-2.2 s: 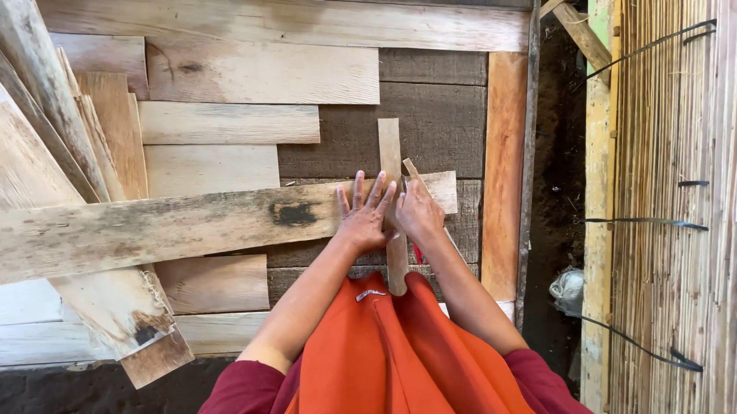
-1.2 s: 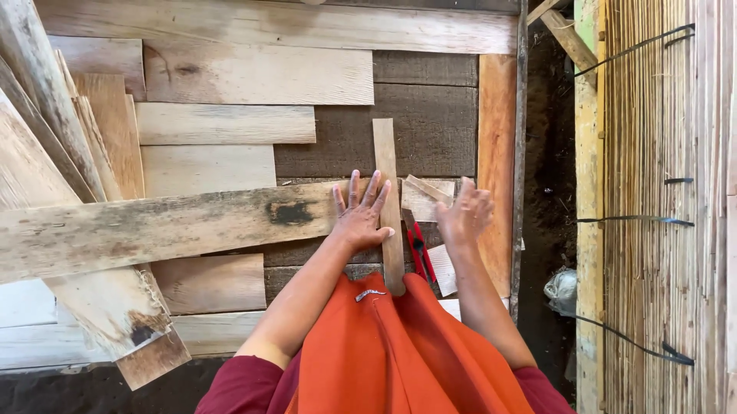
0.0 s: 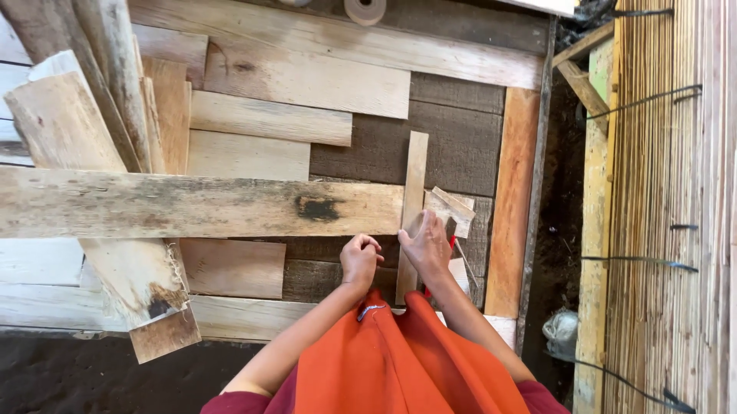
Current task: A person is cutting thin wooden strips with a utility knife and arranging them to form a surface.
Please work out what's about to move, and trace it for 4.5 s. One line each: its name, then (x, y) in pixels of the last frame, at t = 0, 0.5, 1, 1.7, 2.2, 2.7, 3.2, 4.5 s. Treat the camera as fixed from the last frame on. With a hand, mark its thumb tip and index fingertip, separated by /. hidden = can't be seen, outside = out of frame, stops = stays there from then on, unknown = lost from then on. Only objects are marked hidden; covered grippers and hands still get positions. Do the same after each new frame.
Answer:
long veneer strip with dark knot: (198, 207) (190, 206) (192, 120) (511, 97) (536, 146) (539, 152) (545, 160) (534, 184)
small veneer offcuts: (450, 212) (450, 212) (450, 212) (450, 212) (450, 212) hidden hidden (451, 272)
small pale veneer scrap: (458, 275) (458, 275) (458, 275) (458, 275) (458, 275) (458, 275) (458, 275) (459, 297)
left hand: (372, 250)/(378, 249) (360, 228)/(351, 232) (357, 217)/(345, 205) (363, 225)/(367, 198) (377, 225)/(388, 192) (382, 232)/(400, 198) (394, 230)/(414, 196) (421, 277)/(428, 230)
right hand: (400, 233)/(421, 215) (400, 242)/(416, 218) (401, 244)/(422, 219) (433, 205)/(440, 186) (411, 215)/(421, 200) (445, 223)/(455, 218) (460, 217)/(475, 218) (448, 278)/(460, 267)

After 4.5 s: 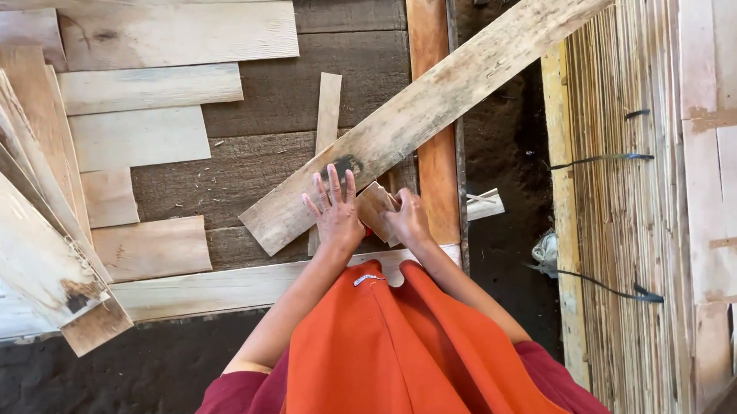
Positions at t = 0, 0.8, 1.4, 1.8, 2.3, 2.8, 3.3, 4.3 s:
long veneer strip with dark knot: (443, 98) (441, 99) (441, 99) (441, 99) (450, 104) (407, 109) (413, 65) (400, 147)
narrow wooden guide stick: (324, 161) (324, 161) (324, 161) (324, 161) (324, 161) (324, 161) (331, 161) (335, 125)
red utility knife: (367, 229) (367, 229) (367, 229) (367, 229) (364, 215) (367, 196) (334, 195) (343, 169)
small veneer offcuts: (377, 210) (420, 193) (444, 195) (518, 207) hidden hidden hidden hidden
small pale veneer scrap: (393, 235) (429, 227) hidden hidden hidden hidden hidden hidden
left hand: (352, 222)/(347, 173) (390, 219)/(378, 218) (434, 226)/(430, 228) (486, 249)/(487, 238) (350, 216)/(336, 171) (320, 217)/(303, 157) (298, 212)/(278, 155) (272, 206)/(294, 150)
right hand: (382, 219)/(394, 205) (417, 198)/(431, 188) (431, 201)/(446, 189) (499, 216)/(529, 191) (363, 211)/(379, 192) (352, 208)/(366, 205) (321, 205)/(334, 198) (340, 185)/(355, 165)

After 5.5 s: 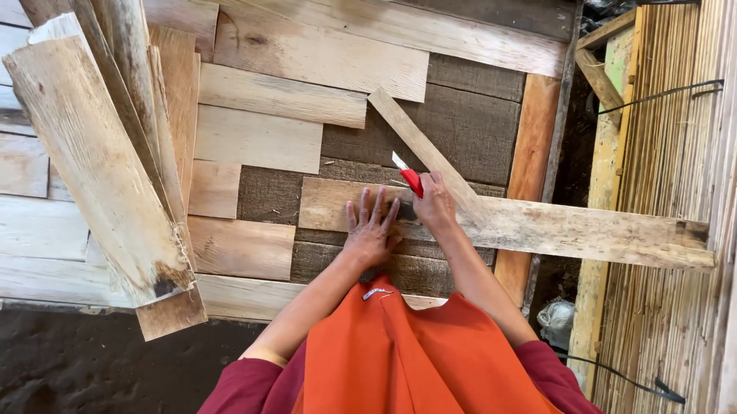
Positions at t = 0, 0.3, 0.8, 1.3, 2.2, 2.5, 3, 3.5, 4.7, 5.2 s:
long veneer strip with dark knot: (504, 224) (497, 223) (496, 223) (462, 220) (446, 219) stops
narrow wooden guide stick: (432, 158) (430, 155) (433, 154) (414, 150) (399, 141) (398, 139) (399, 139) (432, 142) (436, 172) (436, 172)
red utility knife: (411, 179) (420, 186) (422, 179) (389, 177) (368, 173) (364, 174) (403, 170) (414, 188) (388, 180) (388, 180)
left hand: (401, 241)/(398, 201) (401, 240)/(397, 200) (398, 243)/(397, 195) (384, 240)/(382, 191) (378, 242)/(363, 190) (377, 241)/(360, 189) (381, 238)/(358, 188) (378, 227)/(359, 187) stops
right hand: (414, 198)/(416, 183) (428, 206)/(431, 189) (425, 201)/(430, 188) (397, 196)/(400, 183) (378, 194)/(384, 182) (376, 194)/(381, 181) (409, 187)/(416, 174) (415, 203)/(423, 193) (392, 199)/(398, 184) (389, 199)/(397, 183)

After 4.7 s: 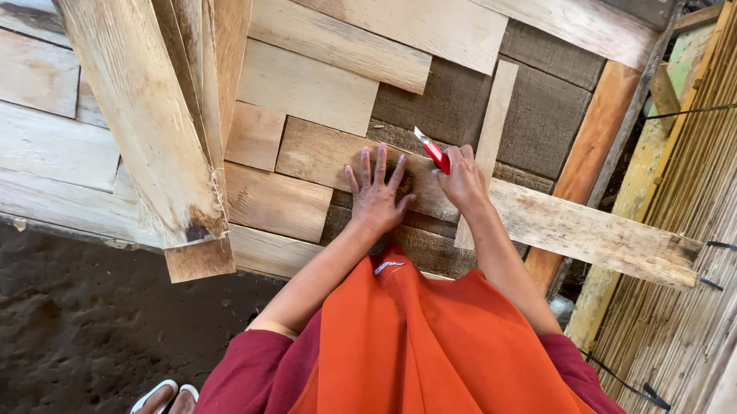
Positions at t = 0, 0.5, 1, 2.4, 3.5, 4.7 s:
narrow wooden guide stick: (486, 154) (487, 154) (488, 153) (513, 181) (463, 185) (448, 176)
red utility knife: (436, 155) (437, 155) (438, 156) (498, 210) (449, 217) (430, 219)
left hand: (415, 198)/(404, 158) (415, 199)/(404, 158) (416, 199)/(405, 157) (439, 223)/(444, 185) (424, 204)/(434, 181) (408, 206)/(440, 171)
right hand: (435, 176)/(443, 160) (433, 175)/(444, 159) (432, 175)/(444, 160) (486, 221)/(511, 217) (443, 228)/(467, 209) (421, 228)/(450, 208)

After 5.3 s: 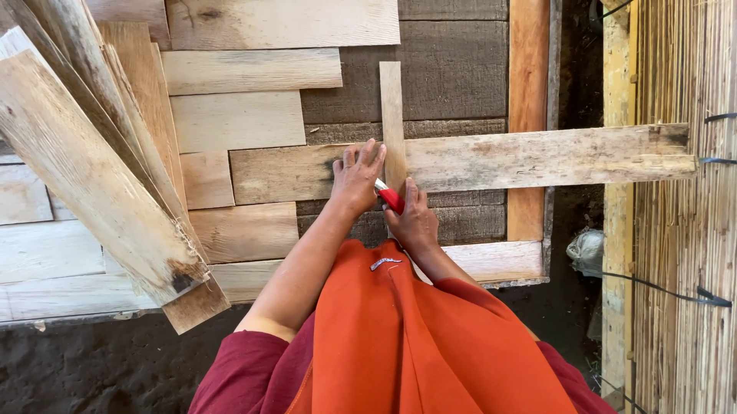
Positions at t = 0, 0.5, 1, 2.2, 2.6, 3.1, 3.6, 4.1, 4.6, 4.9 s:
red utility knife: (390, 198) (391, 198) (391, 196) (397, 199) (398, 199) (423, 185) (437, 168) (427, 174) (422, 171) (421, 171)
left hand: (364, 193)/(383, 150) (367, 195)/(379, 152) (369, 195)/(378, 153) (386, 202)/(386, 156) stops
right hand: (387, 212)/(408, 180) (389, 212)/(409, 180) (389, 210)/(410, 180) (396, 213)/(402, 178) (397, 216)/(402, 181) (406, 194)/(417, 187) (422, 171)/(427, 173) (417, 174)/(424, 174) (409, 173)/(421, 170) (409, 174)/(421, 170)

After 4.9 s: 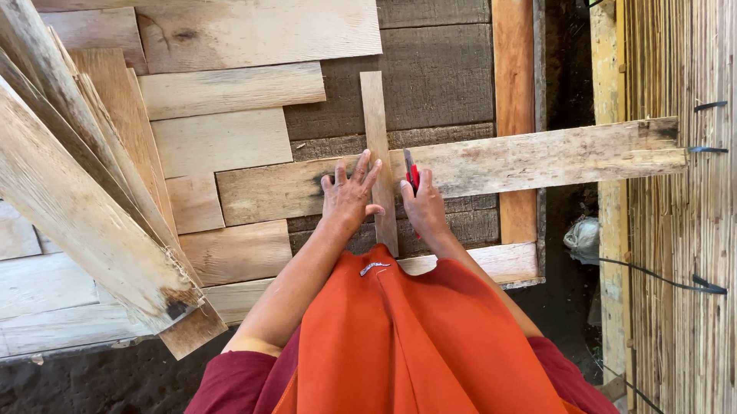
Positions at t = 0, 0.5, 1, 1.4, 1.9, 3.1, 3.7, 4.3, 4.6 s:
red utility knife: (412, 181) (410, 184) (409, 184) (414, 180) (396, 176) (397, 215) (396, 178) (394, 192) (399, 217)
right hand: (400, 184)/(412, 179) (400, 201)/(410, 184) (397, 203)/(410, 186) (401, 186)/(411, 181) (386, 186)/(400, 183) (392, 232)/(403, 229) (391, 188)/(401, 187) (390, 205)/(399, 199) (393, 234)/(404, 231)

